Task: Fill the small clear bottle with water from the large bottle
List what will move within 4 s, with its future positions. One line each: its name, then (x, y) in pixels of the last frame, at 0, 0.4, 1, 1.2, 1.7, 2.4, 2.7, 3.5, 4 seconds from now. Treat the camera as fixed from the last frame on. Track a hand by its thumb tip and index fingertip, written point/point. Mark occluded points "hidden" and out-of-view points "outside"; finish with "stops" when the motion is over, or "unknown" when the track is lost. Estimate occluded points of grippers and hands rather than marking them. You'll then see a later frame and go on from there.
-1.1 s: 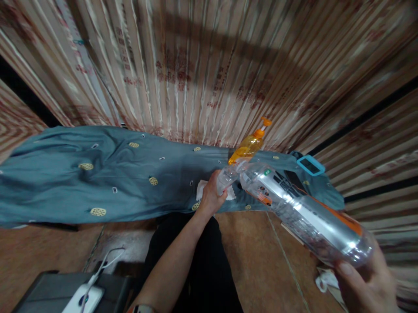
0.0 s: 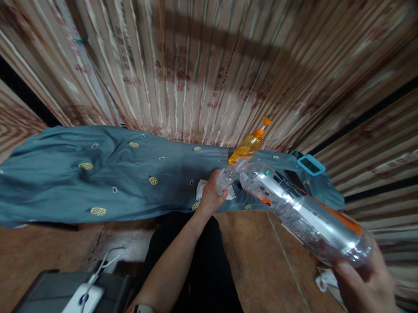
right hand: (331, 251)/(343, 220) (332, 252)/(344, 221) (332, 248)/(343, 219) (332, 249)/(342, 220) (332, 248)/(344, 218) (329, 249)/(339, 218) (326, 246)/(337, 218) (328, 242)/(337, 214) (327, 241)/(337, 212)

